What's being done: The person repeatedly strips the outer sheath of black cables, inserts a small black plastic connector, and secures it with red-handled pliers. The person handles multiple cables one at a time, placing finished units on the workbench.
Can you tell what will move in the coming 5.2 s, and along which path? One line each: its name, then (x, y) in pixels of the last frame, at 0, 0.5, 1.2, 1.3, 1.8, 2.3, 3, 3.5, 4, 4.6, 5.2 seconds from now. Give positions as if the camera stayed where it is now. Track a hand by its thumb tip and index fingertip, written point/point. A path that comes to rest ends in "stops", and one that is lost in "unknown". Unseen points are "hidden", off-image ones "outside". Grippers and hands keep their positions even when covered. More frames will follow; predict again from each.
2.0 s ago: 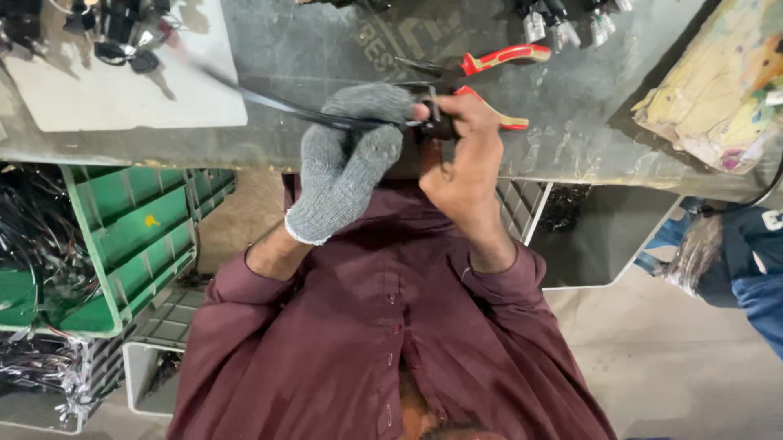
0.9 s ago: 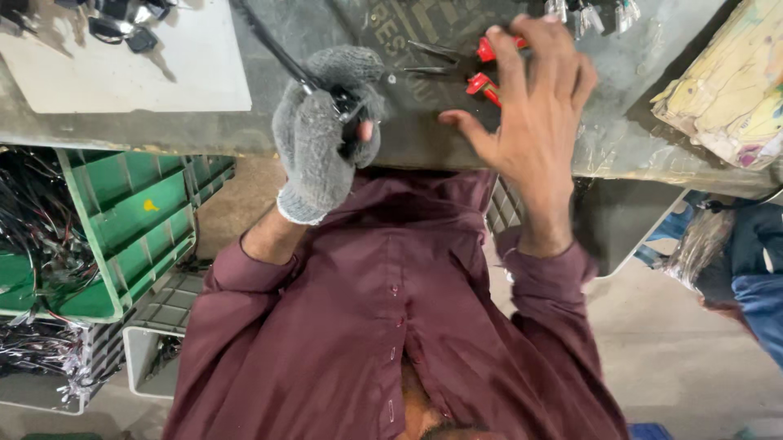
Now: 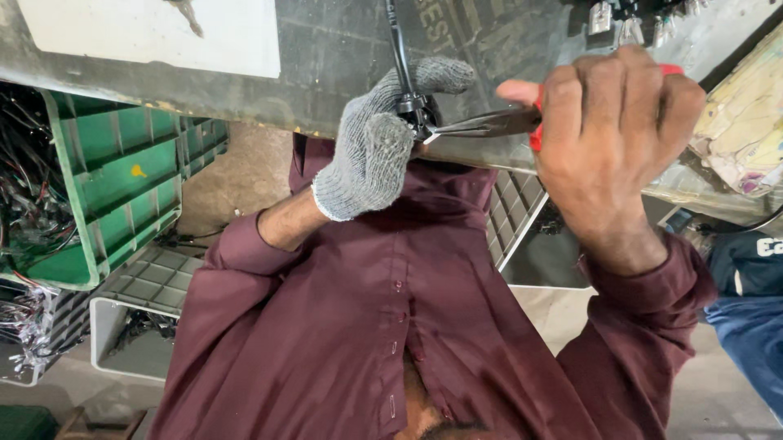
red-handled needle-nose pliers: (536, 117) (515, 110) (501, 138) (501, 134) (515, 76) (523, 70) (523, 70) (523, 70) (523, 70) (519, 67) (476, 132)
ignition switch with black cable: (404, 73) (409, 79) (434, 95) (428, 92) (374, 79) (348, 112) (372, 94) (373, 110) (362, 157) (406, 52) (494, 118)
left hand: (436, 132)/(441, 84) (423, 139)/(420, 101) (401, 102)/(463, 129) (420, 142)/(446, 105) (363, 89)/(405, 60) (418, 135)/(402, 104) (433, 134)/(418, 97) (449, 167)/(473, 119) (433, 186)/(444, 166) (404, 110)/(413, 76) (429, 154)/(440, 93)
right hand: (518, 101)/(568, 92) (514, 97)/(564, 101) (498, 101)/(540, 126) (498, 95)/(537, 123) (459, 119)/(532, 45) (438, 153)/(458, 111) (436, 144)/(453, 112) (444, 153)/(436, 140) (424, 188)/(408, 168) (487, 94)/(559, 52) (446, 114)/(474, 97)

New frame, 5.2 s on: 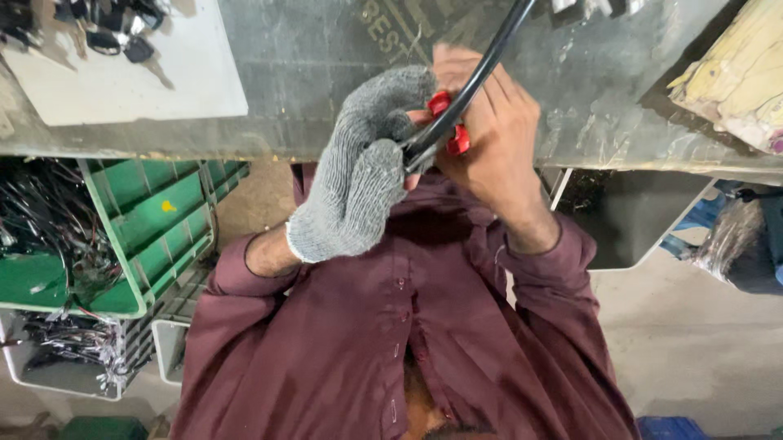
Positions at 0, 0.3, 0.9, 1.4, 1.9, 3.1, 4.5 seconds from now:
red-handled needle-nose pliers: (449, 125) (451, 129) (438, 135) (434, 134) (452, 151) (459, 75) (467, 74)
ignition switch with black cable: (455, 110) (451, 113) (423, 88) (434, 90) (469, 137) hidden hidden
left hand: (392, 156)/(400, 92) (409, 192)/(400, 98) (382, 151)/(383, 99) (402, 156)/(390, 96) (430, 207)/(432, 124) (184, 52)/outside (340, 130)/(353, 109)
right hand: (417, 110)/(442, 90) (399, 127)/(437, 105) (422, 140)/(442, 121) (413, 141)/(435, 112) (413, 127)/(438, 118) (415, 99)/(479, 45) (392, 159)/(409, 130)

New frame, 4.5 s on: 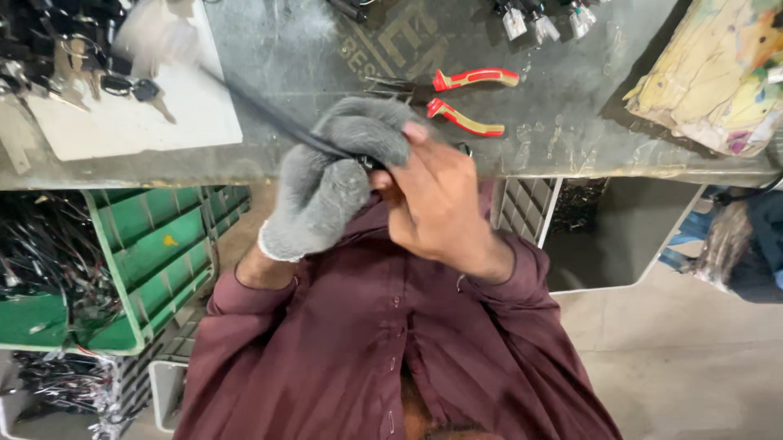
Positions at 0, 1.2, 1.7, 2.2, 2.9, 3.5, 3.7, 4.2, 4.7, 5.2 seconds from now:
red-handled needle-nose pliers: (437, 94) (437, 94) (437, 94) (437, 94) (437, 94) (437, 94) (437, 94) (437, 96) (444, 132) (427, 145)
ignition switch with black cable: (306, 137) (341, 136) (325, 145) (322, 162) (326, 128) (301, 208) (302, 159) (348, 83) (447, 123) (414, 119)
left hand: (325, 151)/(337, 133) (393, 140)/(395, 119) (406, 157)/(400, 119) (401, 165)/(391, 129) (388, 159)/(381, 129) (379, 232)/(393, 197) (390, 191)/(393, 181) (347, 133)/(356, 102) (385, 177)/(397, 122) (394, 195)/(371, 118)
right hand: (370, 172)/(382, 144) (421, 153)/(447, 114) (427, 158)/(415, 120) (406, 158)/(411, 120) (408, 157)/(400, 148) (394, 233)/(382, 225) (382, 201)/(374, 175) (414, 139)/(455, 85) (419, 136)/(435, 116) (401, 149)/(418, 124)

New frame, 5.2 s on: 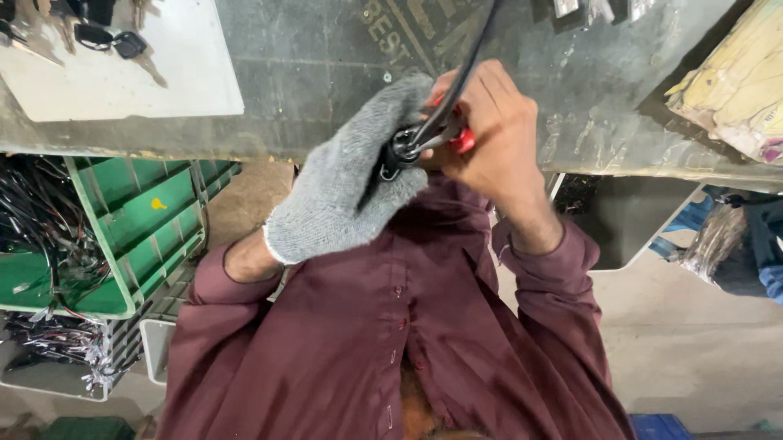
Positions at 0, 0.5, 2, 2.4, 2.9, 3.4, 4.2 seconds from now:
red-handled needle-nose pliers: (454, 128) (457, 146) (510, 53) (518, 52) stops
ignition switch with black cable: (448, 103) (490, 100) hidden hidden hidden hidden hidden
ignition switch with black cable: hidden hidden hidden (577, 64) (387, 190) (346, 132) (467, 171)
left hand: (417, 183)/(402, 99) (385, 151)/(399, 106) outside (390, 144)/(394, 116) (411, 202)/(415, 54) (271, 76)/(331, 13) (533, 263)/(538, 243)
right hand: (423, 129)/(445, 104) (446, 148)/(465, 127) (453, 79)/(527, 30) (568, 114)/(474, 123) (489, 234)/(466, 210) (381, 146)/(390, 144) (766, 280)/(684, 224)

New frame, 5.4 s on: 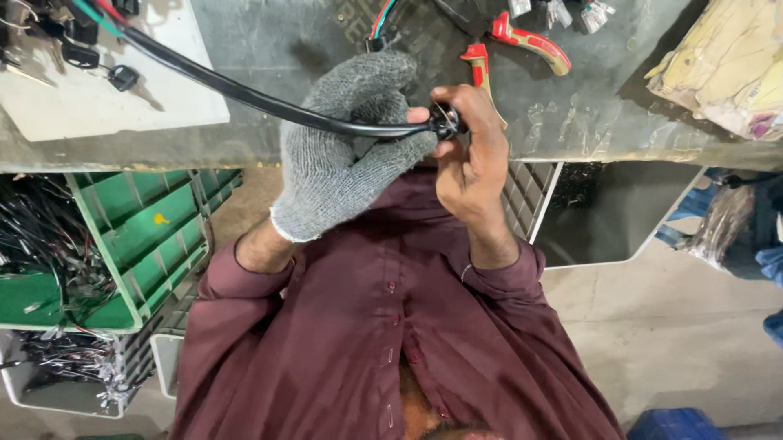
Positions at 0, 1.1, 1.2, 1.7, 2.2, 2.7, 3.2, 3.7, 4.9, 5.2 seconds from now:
red-handled needle-nose pliers: (486, 38) (486, 38) (486, 38) (486, 38) (480, 49) (449, 123) (450, 124) (446, 138) (528, 34) (533, 31)
ignition switch with black cable: (324, 123) (338, 96) (335, 90) (342, 85) (371, 71) (459, 119) (441, 99) (444, 88) hidden hidden
left hand: (423, 141)/(392, 65) (427, 159)/(441, 112) (420, 163)/(437, 114) (410, 163)/(421, 145) (373, 113)/(379, 85) (390, 159)/(402, 103) (403, 176)/(384, 82) (384, 151)/(385, 91) outside (370, 89)/(361, 20)
right hand: (438, 137)/(449, 99) (437, 145)/(419, 111) (424, 148)/(407, 120) (407, 171)/(410, 126) (443, 85)/(516, 35) (427, 130)/(436, 112) (429, 126)/(446, 104) (440, 139)/(453, 124) (450, 53)/(543, 8) (366, 101)/(386, 62)

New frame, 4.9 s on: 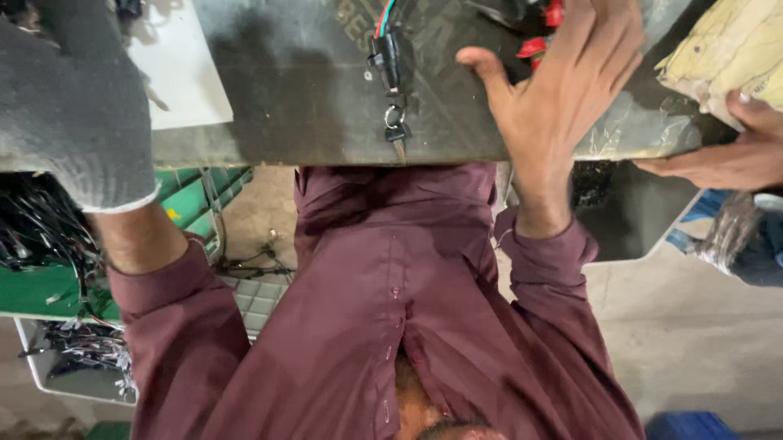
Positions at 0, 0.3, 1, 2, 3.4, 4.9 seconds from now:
ignition switch with black cable: (385, 46) (379, 39) (473, 100) (394, 111) (388, 139) (373, 72)
left hand: outside (376, 87)/(367, 17) (371, 117)/(385, 78) (369, 130)/(355, 98) (389, 148)/(407, 119) (362, 120)/(391, 91)
right hand: (458, 50)/(555, 3) (373, 99)/(393, 59) (545, 61)/(497, 87) (388, 136)/(396, 113) (411, 144)/(403, 152) (410, 118)/(395, 64)

